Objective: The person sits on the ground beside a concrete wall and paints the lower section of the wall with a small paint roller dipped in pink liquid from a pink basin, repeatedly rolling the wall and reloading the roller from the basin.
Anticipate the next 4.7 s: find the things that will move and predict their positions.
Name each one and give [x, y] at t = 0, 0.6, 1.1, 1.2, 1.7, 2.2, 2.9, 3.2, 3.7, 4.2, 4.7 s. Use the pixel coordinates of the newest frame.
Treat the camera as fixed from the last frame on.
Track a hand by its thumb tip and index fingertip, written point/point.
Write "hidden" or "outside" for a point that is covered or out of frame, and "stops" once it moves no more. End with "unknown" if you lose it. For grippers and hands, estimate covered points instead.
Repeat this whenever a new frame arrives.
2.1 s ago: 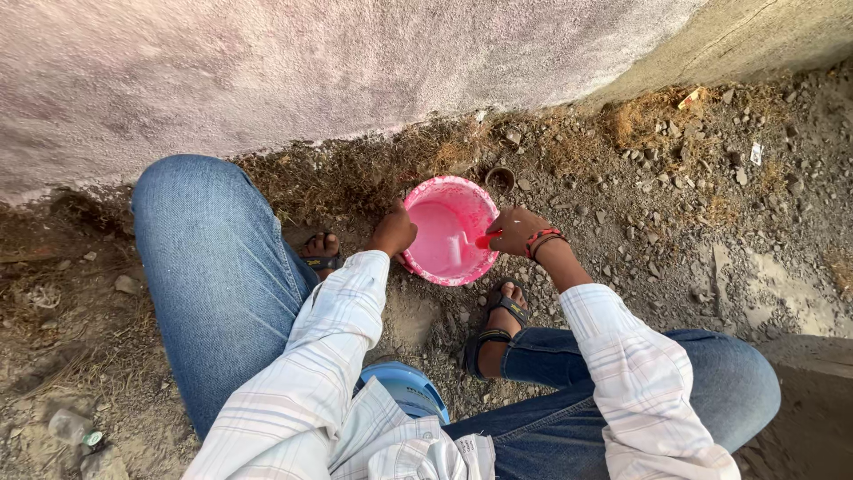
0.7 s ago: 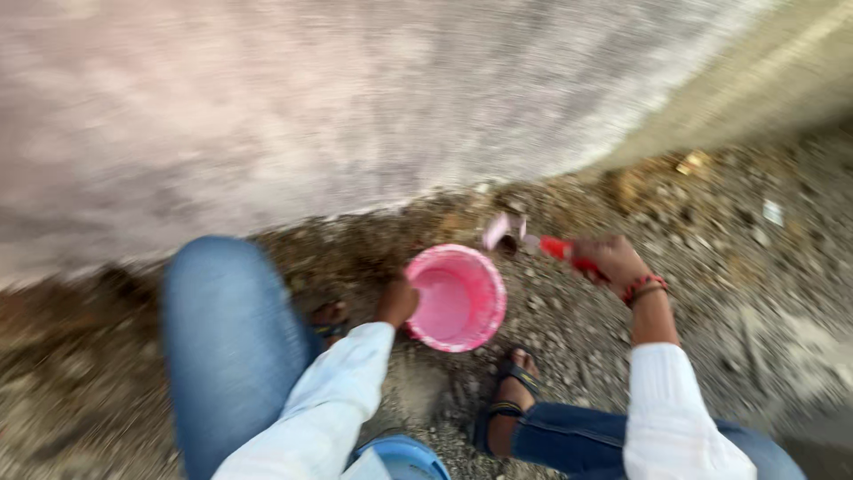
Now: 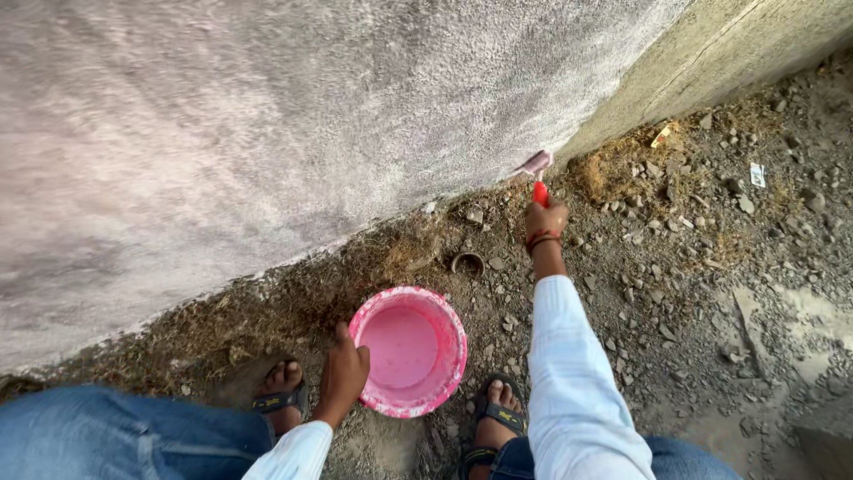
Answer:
small paint roller with red handle: [540, 185] [545, 181] [498, 201] [522, 191] [478, 222] [485, 216] [487, 211] [539, 165] [533, 155] [518, 163] [493, 172]
right hand: [527, 203]/[529, 194] [530, 190]/[532, 184] [484, 212]/[506, 196] [515, 198]/[511, 193] [467, 239]/[478, 226] [469, 236]/[476, 227] [487, 224]/[493, 212] [564, 183]/[552, 170] [555, 166]/[541, 161] [535, 164]/[520, 159] [504, 175]/[492, 172]

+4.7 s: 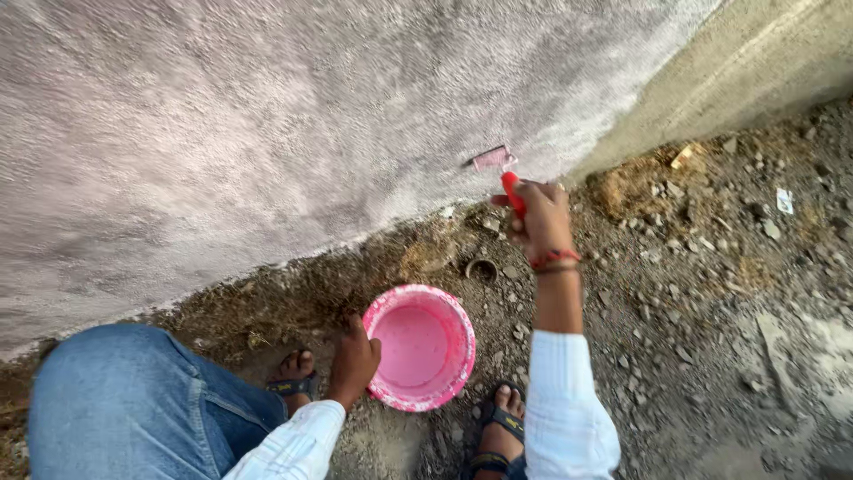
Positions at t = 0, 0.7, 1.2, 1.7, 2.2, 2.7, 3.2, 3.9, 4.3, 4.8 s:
small paint roller with red handle: [508, 176] [484, 142] [460, 168] [442, 194] [417, 220] [406, 229] [442, 334] [433, 348] [447, 335] [458, 335]
pink plastic basin: [416, 347] [418, 344] [418, 343] [420, 343] [420, 343] [420, 341] [426, 335] stops
left hand: [374, 338]/[355, 314] [377, 331]/[359, 310] [377, 333]/[358, 311] [377, 332]/[360, 314] [377, 335]/[355, 307] [379, 334]/[358, 308] [388, 325]/[366, 300] [388, 329]/[363, 298] [386, 319]/[368, 295] [387, 318]/[369, 295]
right hand: [518, 179]/[508, 177] [511, 180]/[497, 152] [486, 194]/[467, 173] [467, 202]/[451, 201] [427, 223]/[416, 227] [420, 225]/[404, 232] [439, 339]/[446, 332] [437, 348]/[441, 347] [445, 343]/[464, 332] [452, 341]/[464, 329]

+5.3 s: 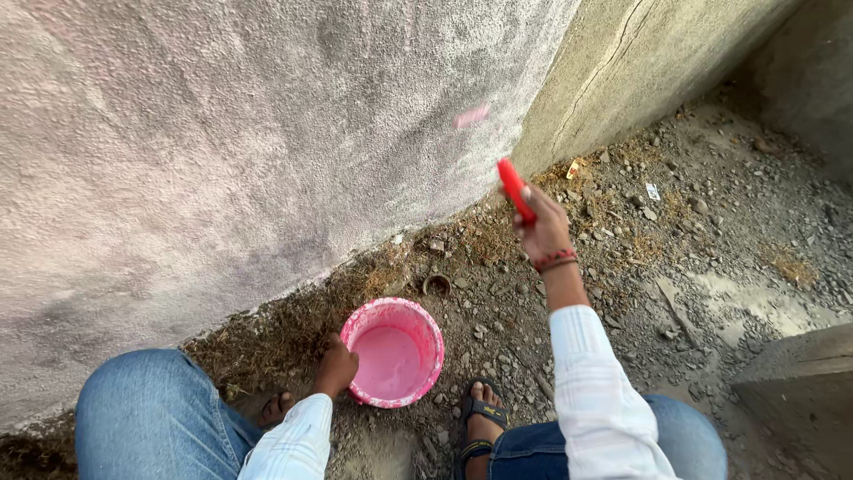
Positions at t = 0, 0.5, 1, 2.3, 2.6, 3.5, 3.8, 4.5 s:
small paint roller with red handle: [504, 164] [534, 48] [500, 150] [477, 108] [466, 92] [463, 155] [472, 120] [510, 98]
left hand: [355, 347]/[332, 330] [354, 355]/[327, 331] [354, 355]/[329, 332] [345, 361]/[321, 339] stops
right hand: [525, 186]/[514, 178] [553, 83]/[535, 78] [512, 171]/[500, 180] [486, 136]/[475, 142] [476, 129]/[465, 140] [458, 169]/[447, 180] [467, 141]/[453, 151] [508, 117]/[499, 128]

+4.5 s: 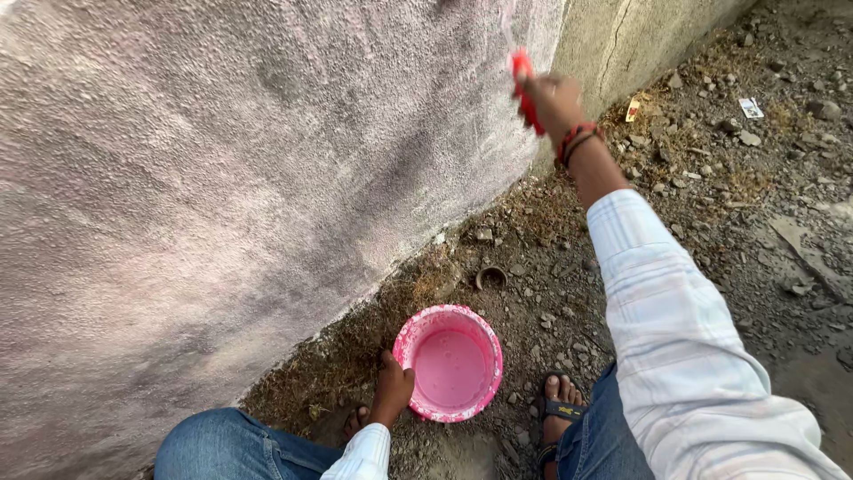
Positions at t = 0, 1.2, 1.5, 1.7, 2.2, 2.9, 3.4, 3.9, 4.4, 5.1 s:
small paint roller with red handle: [518, 57] [532, 6] [513, 25] [503, 61] outside outside [594, 27] outside outside [583, 62]
right hand: [520, 80]/[513, 95] [547, 34]/[533, 40] [516, 58]/[501, 74] [502, 86]/[488, 104] outside outside [597, 46]/[588, 48] outside outside [580, 88]/[576, 79]

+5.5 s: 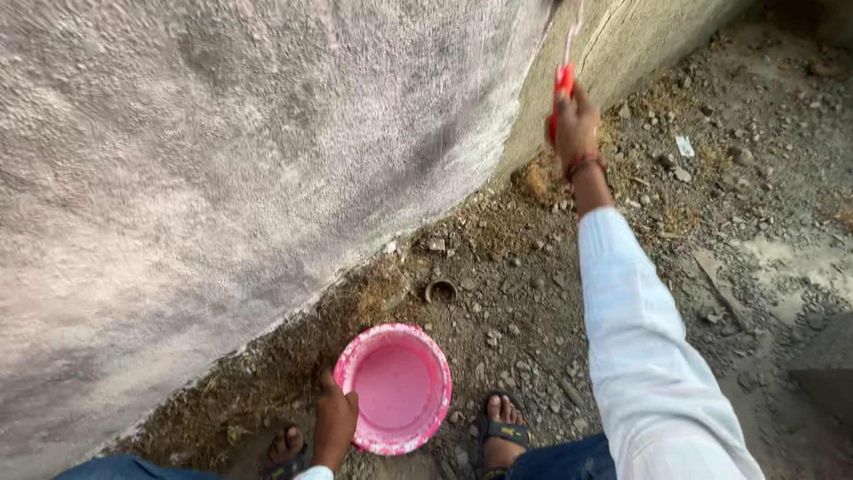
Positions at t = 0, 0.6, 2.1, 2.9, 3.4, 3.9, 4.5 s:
small paint roller with red handle: [566, 69] [517, 139] [452, 223] [470, 204] [459, 224] [476, 211] [410, 244]
right hand: [561, 94]/[556, 87] [511, 154]/[501, 163] [449, 228]/[440, 245] [465, 202]/[456, 220] [454, 227]/[444, 242] [477, 208]/[463, 219] [410, 244]/[409, 263]

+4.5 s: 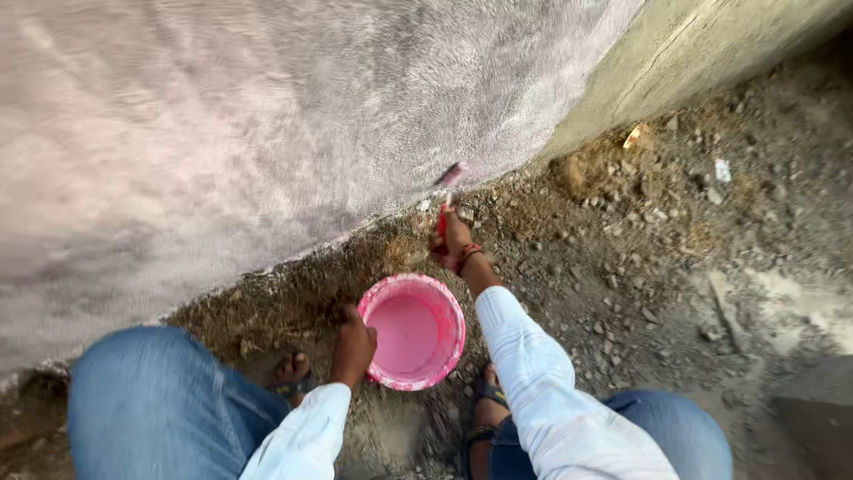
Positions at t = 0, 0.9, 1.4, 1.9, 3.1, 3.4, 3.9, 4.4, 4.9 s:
small paint roller with red handle: [445, 207] [417, 341] [391, 362] [414, 320] [437, 265] [477, 174] [447, 61] [435, 174] [434, 176]
pink plastic basin: [409, 332] [421, 328] [406, 337] [394, 327] [381, 332] [374, 330] [374, 342] stops
left hand: [370, 327]/[352, 309] [388, 324]/[364, 296] [368, 315]/[363, 296] [350, 311]/[346, 296] [336, 319]/[324, 298] [331, 324]/[315, 302] [331, 342]/[316, 321] [323, 343]/[301, 315] [324, 340]/[302, 314]
right hand: [444, 207]/[440, 224] [419, 340]/[427, 341] [382, 368]/[390, 366] [431, 321]/[426, 321] [455, 276]/[450, 256] [488, 193]/[491, 168] [453, 106]/[471, 76] [439, 210]/[443, 176] [435, 214]/[440, 181]

